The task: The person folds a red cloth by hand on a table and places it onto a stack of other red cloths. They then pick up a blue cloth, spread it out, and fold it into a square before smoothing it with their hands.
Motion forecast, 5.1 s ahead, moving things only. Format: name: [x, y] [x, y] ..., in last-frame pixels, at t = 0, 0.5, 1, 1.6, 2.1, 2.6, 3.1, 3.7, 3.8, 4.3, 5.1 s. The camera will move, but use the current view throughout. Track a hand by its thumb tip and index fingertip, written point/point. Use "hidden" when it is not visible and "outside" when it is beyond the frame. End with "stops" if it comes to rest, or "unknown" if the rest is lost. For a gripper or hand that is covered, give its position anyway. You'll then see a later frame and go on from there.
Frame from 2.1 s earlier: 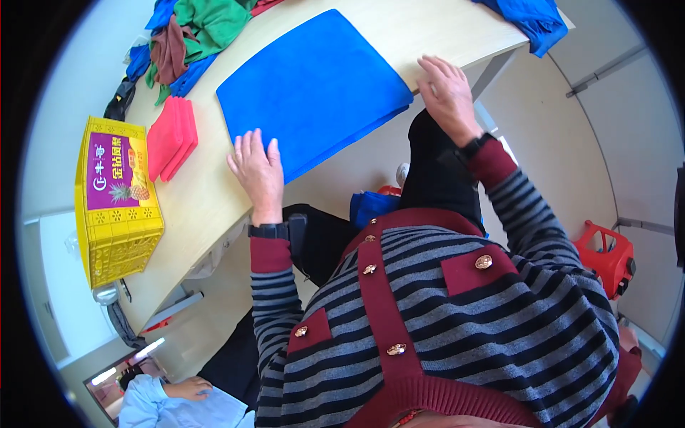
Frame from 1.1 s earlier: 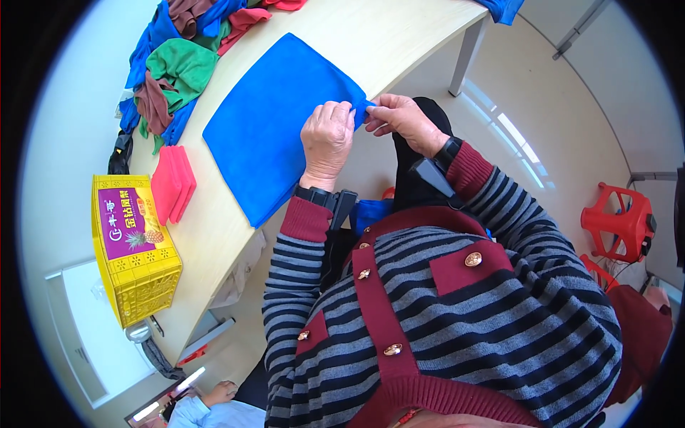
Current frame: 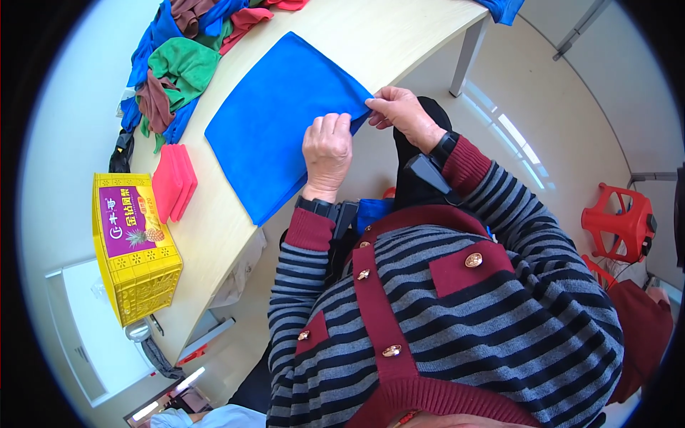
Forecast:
blue cloth: [284, 122] [286, 123] [286, 126] [286, 127] [285, 119] [251, 118] [232, 92] [266, 118] [264, 118] [182, 81] [204, 88]
left hand: [344, 128]/[347, 119] [314, 164]/[315, 156] [325, 170]/[318, 160] [319, 171]/[310, 164] [281, 188]/[275, 183] [201, 177]/[195, 178] [189, 178]/[185, 173] [240, 211]/[238, 204] [234, 206]/[232, 199] [121, 156]/[118, 156] [139, 148]/[133, 147]
right hand: [365, 98]/[367, 107] [369, 97]/[369, 104] [370, 98]/[370, 104] [372, 95]/[371, 103] [370, 93]/[368, 99] [298, 39]/[298, 47] [286, 30]/[286, 33] [342, 84]/[347, 88] [335, 82]/[339, 86] outside [237, 1]/[239, 6]

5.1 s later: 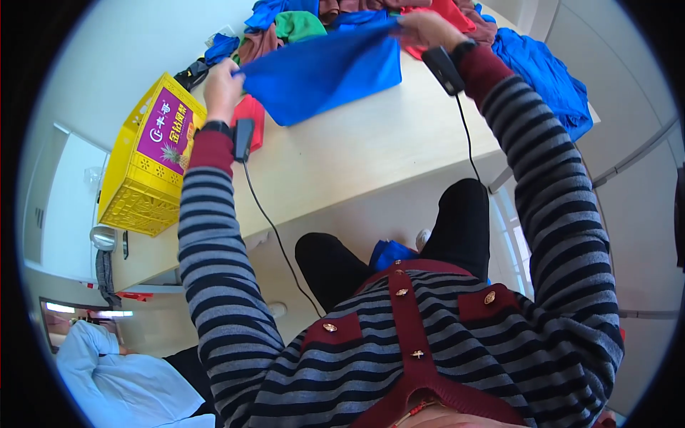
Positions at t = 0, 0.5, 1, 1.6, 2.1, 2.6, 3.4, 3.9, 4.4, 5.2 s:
blue cloth: [323, 71] [346, 103] [360, 135] stops
left hand: [242, 76]/[237, 71] [271, 138]/[269, 136] [292, 199]/[298, 190] [298, 205]/[303, 196] [358, 148]/[359, 130] [352, 101]/[346, 86] [395, 94]/[392, 77] [408, 95]/[403, 79] [384, 97]/[375, 78] [332, 149]/[322, 128]
right hand: [400, 24]/[396, 28] [421, 91]/[419, 95] [441, 147]/[446, 152] [451, 143]/[455, 143] [365, 186]/[360, 160] [366, 192]/[362, 163] [387, 187]/[387, 156] [388, 186]/[389, 156] [391, 183]/[390, 153] [391, 180]/[389, 150]

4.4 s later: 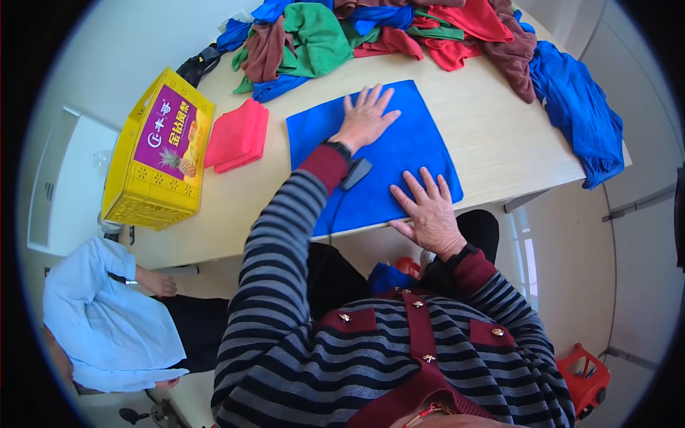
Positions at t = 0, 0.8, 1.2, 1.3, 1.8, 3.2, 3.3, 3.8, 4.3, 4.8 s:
blue cloth: [375, 157] [375, 157] [375, 157] [375, 157] [375, 157] [359, 162] [358, 166] [360, 168] [362, 173] [363, 182]
left hand: [393, 114]/[385, 90] [330, 175]/[321, 149] unknown
right hand: [390, 223]/[392, 188] [391, 219]/[392, 184] [377, 210]/[381, 177] [361, 205]/[366, 173] unknown

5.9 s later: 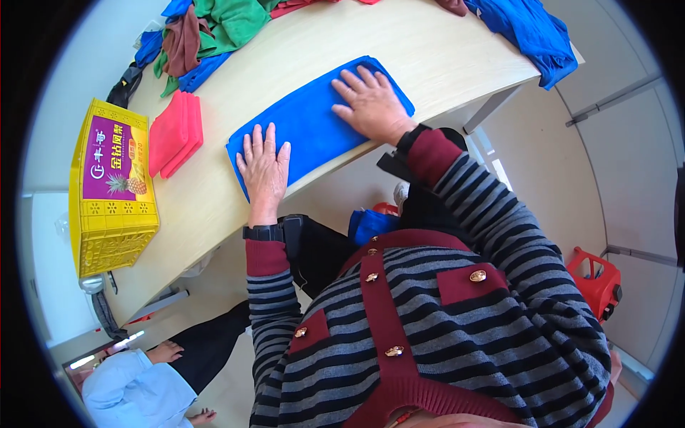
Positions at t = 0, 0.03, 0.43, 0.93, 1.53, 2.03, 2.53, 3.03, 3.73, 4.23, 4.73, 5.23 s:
blue cloth: [317, 124] [317, 124] [317, 124] [317, 124] [317, 124] [317, 124] [317, 124] [317, 124] [306, 127] [288, 128] [310, 117] [314, 119]
left hand: [287, 146]/[268, 126] [285, 146]/[266, 126] [258, 146]/[237, 135] [299, 131]/[285, 109] [275, 130]/[256, 119] [304, 118]/[284, 101] [277, 129]/[260, 115] [250, 158]/[232, 156] [237, 157]/[242, 151] [250, 108]/[245, 99] [320, 89]/[295, 69] [278, 124]/[267, 113]
right hand: [329, 113]/[331, 83] [334, 107]/[336, 78] [359, 85]/[362, 61] [298, 130]/[295, 104] [346, 93]/[344, 67] [323, 106]/[314, 83] [341, 91]/[341, 66] [365, 85]/[371, 60] [305, 173]/[304, 119] [287, 194]/[281, 150] [305, 201]/[298, 175] [315, 194]/[305, 167]

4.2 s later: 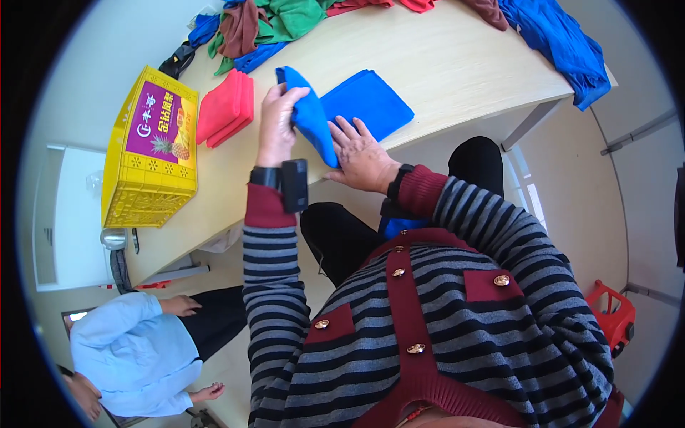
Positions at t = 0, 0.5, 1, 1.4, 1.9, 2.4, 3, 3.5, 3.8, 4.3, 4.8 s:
blue cloth: [337, 113] [358, 109] stops
left hand: [304, 89]/[300, 81] [371, 83]/[348, 62] [328, 109]/[319, 98] [350, 129]/[334, 105] [355, 130]/[338, 106] [345, 106]/[325, 88] [360, 138]/[342, 113] [363, 149]/[340, 119] [363, 148]/[341, 119] [357, 108]/[343, 89] [349, 111]/[333, 92]
right hand: [328, 176]/[327, 134] [344, 184]/[341, 159] [355, 180]/[349, 153] [360, 184]/[352, 158] [332, 112]/[335, 90] [346, 99]/[349, 78] [346, 96]/[350, 76] [335, 126]/[333, 101] [365, 102]/[364, 79] [354, 102]/[349, 81] [367, 90]/[366, 70]

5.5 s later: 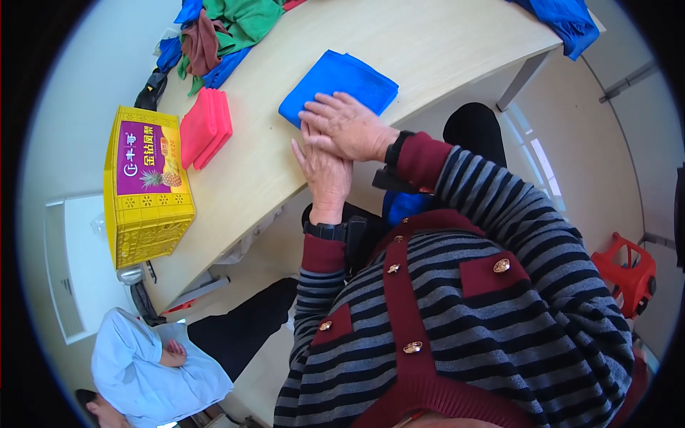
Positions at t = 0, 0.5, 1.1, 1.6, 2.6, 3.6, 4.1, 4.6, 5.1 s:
blue cloth: [338, 98] [338, 98] [330, 113] [331, 110] stops
left hand: [353, 140]/[323, 115] [350, 151]/[323, 121] [365, 150]/[353, 129] [330, 107]/[312, 90] [341, 104]/[318, 82] [310, 121]/[286, 107] [327, 151]/[308, 132] [290, 139]/[288, 122] [309, 120]/[291, 104]
right hand: [310, 143]/[303, 113] [354, 98]/[349, 72] [345, 94]/[347, 75] [327, 108]/[324, 80] [327, 115]/[324, 84] [326, 114]/[329, 80] [329, 111]/[331, 80] [335, 135]/[336, 102] [288, 133]/[287, 108]

